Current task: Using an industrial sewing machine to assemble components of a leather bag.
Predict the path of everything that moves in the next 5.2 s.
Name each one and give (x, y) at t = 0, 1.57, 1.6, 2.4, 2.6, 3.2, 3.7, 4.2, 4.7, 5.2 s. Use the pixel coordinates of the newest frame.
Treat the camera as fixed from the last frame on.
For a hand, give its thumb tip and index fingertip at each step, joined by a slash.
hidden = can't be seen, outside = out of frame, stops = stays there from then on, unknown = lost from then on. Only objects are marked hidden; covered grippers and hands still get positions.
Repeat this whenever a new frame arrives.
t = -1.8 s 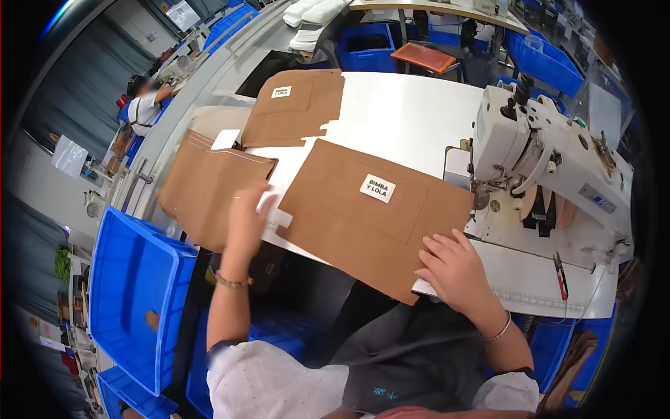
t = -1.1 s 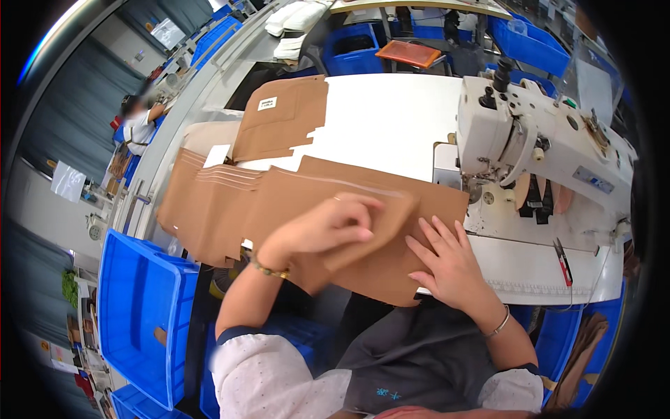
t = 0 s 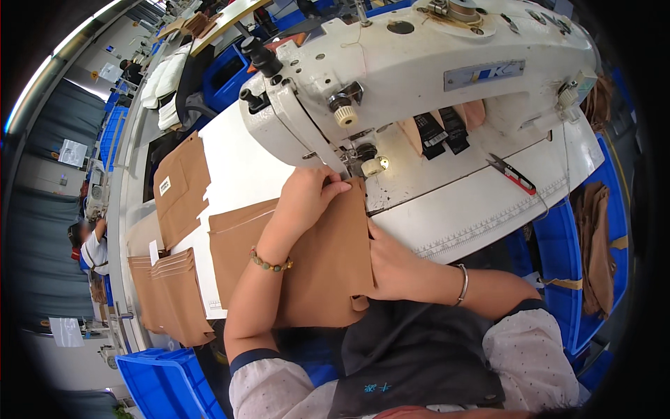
brown fabric panel with white stitching: (293, 257) (298, 264) (298, 264) (298, 266) (299, 266) (297, 264) (292, 259) (226, 315) (291, 256) (292, 253)
left hand: (343, 190)/(331, 187) (341, 201)/(337, 194) (341, 202)/(337, 195) (350, 218)/(350, 210) (350, 220)/(346, 211) (340, 209)/(336, 208) (294, 194)/(292, 196) (156, 257)/(154, 259) (343, 193)/(340, 194) (346, 187)/(343, 186)
right hand: (348, 283)/(334, 264) (352, 203)/(351, 210) (352, 202)/(351, 210) (355, 217)/(352, 219) (356, 215)/(354, 218) (351, 229)/(353, 219) (355, 255)/(360, 258) (266, 322)/(284, 310) (368, 273)/(386, 259) (376, 213)/(375, 210)

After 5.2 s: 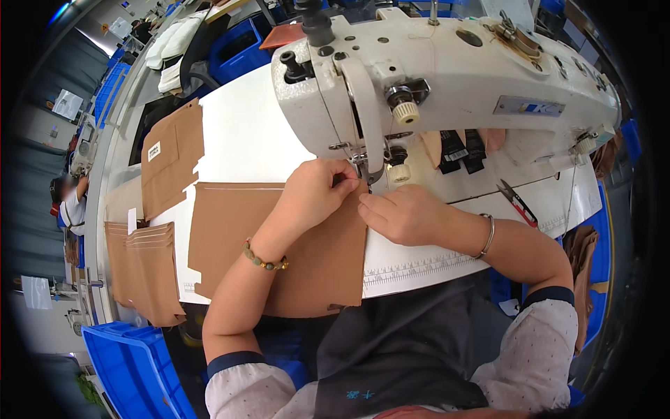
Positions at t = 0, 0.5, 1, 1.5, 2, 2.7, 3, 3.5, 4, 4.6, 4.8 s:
brown fabric panel with white stitching: (283, 246) (287, 245) (291, 241) (289, 242) (289, 246) (280, 240) (279, 231) stops
black printed care label: hidden hidden hidden hidden hidden hidden hidden (447, 155) (445, 150) (368, 222) (367, 227)
left hand: (349, 184)/(347, 184) (349, 177)/(342, 170) (353, 167)/(352, 148) (354, 166)/(347, 148) (337, 180)/(319, 176) (356, 223)/(363, 200) (350, 206)/(357, 184) (353, 212)/(355, 200) (364, 218)/(362, 203) (374, 207)/(379, 205) (369, 212)/(373, 212)
right hand: (377, 218)/(377, 214) (380, 211)/(375, 204) (380, 199)/(384, 197) (378, 200)/(384, 197) (381, 257)/(380, 241) (378, 251)/(384, 239) (374, 229)/(382, 223) (388, 237)/(386, 228) (462, 165)/(461, 158) (475, 160)/(472, 146) (478, 159)/(477, 152)

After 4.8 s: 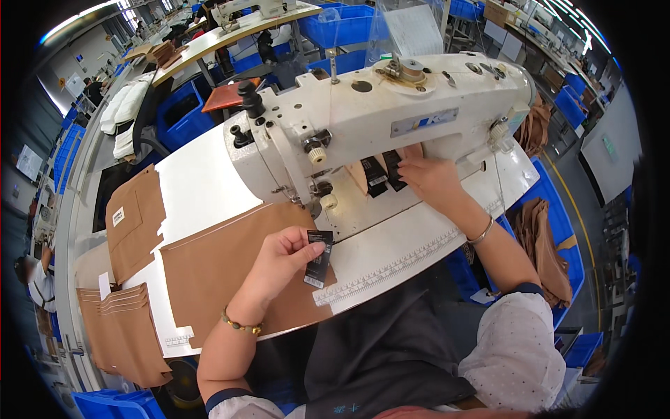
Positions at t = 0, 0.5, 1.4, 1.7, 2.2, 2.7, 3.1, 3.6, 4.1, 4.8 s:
brown fabric panel with logo patch: hidden hidden hidden hidden hidden hidden (321, 280) (288, 292) stops
brown fabric panel with white stitching: (241, 270) (241, 270) (241, 270) (241, 270) (241, 270) (245, 267) (244, 270) (221, 260) stops
black printed care label: (318, 258) (331, 252) (303, 240) (302, 239) (304, 248) (315, 320) (352, 329) (297, 246) stops
black printed care label: (396, 170) (332, 246) (305, 238) (304, 237) (306, 246) (315, 319) (352, 328) (298, 245) stops
left hand: (316, 244)/(321, 244) (331, 258)/(333, 259) (298, 246)/(294, 236) (298, 244)/(293, 236) (314, 250)/(309, 241) (332, 322)/(328, 320) (367, 337)/(363, 336) (298, 236)/(295, 234) stops
right hand: (404, 178)/(401, 172) (334, 293)/(333, 279) (332, 239)/(327, 230) (330, 236)/(327, 228) (329, 247)/(328, 241) (337, 283)/(324, 278) (320, 277)/(316, 269) (328, 219)/(338, 214) (334, 218)/(345, 218) (338, 225)/(341, 223)

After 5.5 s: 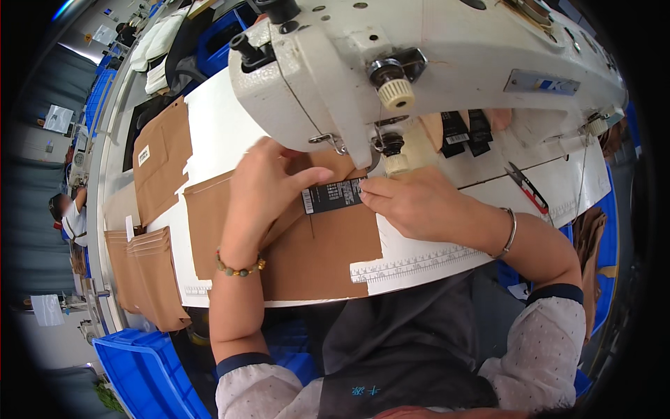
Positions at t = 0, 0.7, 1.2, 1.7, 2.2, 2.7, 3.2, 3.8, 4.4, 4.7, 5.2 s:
brown fabric panel with logo patch: (319, 249) (242, 263) (243, 261) (243, 260) (244, 263) (241, 238) (238, 245) (236, 243) (222, 210) (223, 212) (281, 206)
brown fabric panel with white stitching: (241, 204) (269, 202) (272, 201) (274, 201) (272, 202) (265, 181) (274, 189) (273, 186) (246, 158) (246, 157) (234, 164)
left hand: (326, 176)/(308, 167) (322, 234)/(338, 190) (328, 230)/(353, 201) (341, 224)/(359, 200) (344, 232)/(362, 200) (342, 198)/(355, 167) (344, 225)/(360, 211) (340, 228)/(362, 217) (322, 177)/(344, 165) (325, 172)/(346, 158) (272, 187)/(261, 157)
right hand: (384, 205)/(373, 197) (389, 209)/(380, 203) (384, 211)/(387, 210) (390, 207)/(372, 200) (385, 209)/(385, 204) (385, 176)/(383, 172) (386, 194)/(382, 192) (395, 220)/(395, 218) (382, 178)/(384, 175) (381, 178)/(384, 175) (351, 246)/(328, 227)

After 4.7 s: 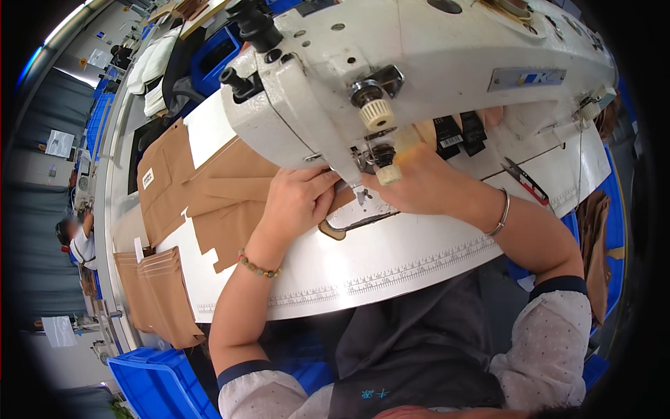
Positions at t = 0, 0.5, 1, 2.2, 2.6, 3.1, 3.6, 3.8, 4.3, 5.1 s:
brown fabric panel with logo patch: (228, 230) (284, 221) (323, 275) hidden hidden hidden hidden hidden hidden hidden
brown fabric panel with white stitching: (246, 176) (235, 184) (273, 227) (307, 262) (307, 262) (308, 260) (318, 256) (320, 257) (304, 239) (316, 260)
left hand: (324, 185)/(344, 169) (274, 203)/(261, 174) (288, 254)/(284, 265) (341, 198)/(328, 192) (338, 197)/(328, 196) (337, 197)/(328, 197) (337, 185)/(330, 188) (339, 181)/(334, 184) (390, 296)/(370, 249) (373, 336)/(388, 332)
right hand: (379, 186)/(382, 182) (355, 255)/(330, 238) (358, 250)/(351, 225) (372, 239)/(364, 228) (371, 241)/(361, 230) (368, 240)/(361, 233) (375, 226)/(366, 219) (378, 224)/(373, 217) (392, 269)/(393, 262) (400, 340)/(400, 338)

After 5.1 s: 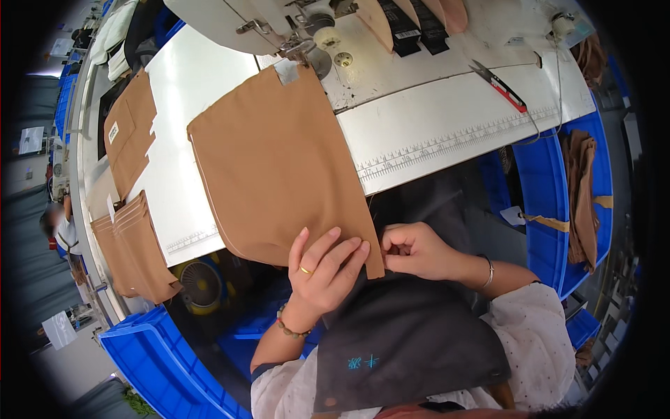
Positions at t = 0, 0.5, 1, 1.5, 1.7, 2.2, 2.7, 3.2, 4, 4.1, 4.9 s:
brown fabric panel with white stitching: (281, 173) (282, 175) (289, 174) (290, 171) (288, 170) (286, 187) (279, 177) (265, 161) (254, 137) (252, 134) (225, 116)
left hand: (349, 255)/(365, 249) (345, 255)/(356, 251) (365, 258)/(373, 248) (360, 261)/(366, 258) (342, 262)/(342, 257) (242, 255)/(252, 249) (231, 238)/(239, 234) (216, 197)/(217, 213) (203, 144)/(193, 167) (202, 141)/(193, 164) (294, 124)/(310, 100)
right hand: (380, 261)/(379, 258) (378, 254)/(373, 254) (389, 258)/(384, 267) (399, 255)/(398, 247) (387, 264)/(392, 259) (392, 268)/(399, 258) (385, 240)/(397, 230) (378, 205)/(387, 200) (340, 136)/(347, 131) (337, 130)/(342, 126) (348, 113)/(343, 108)

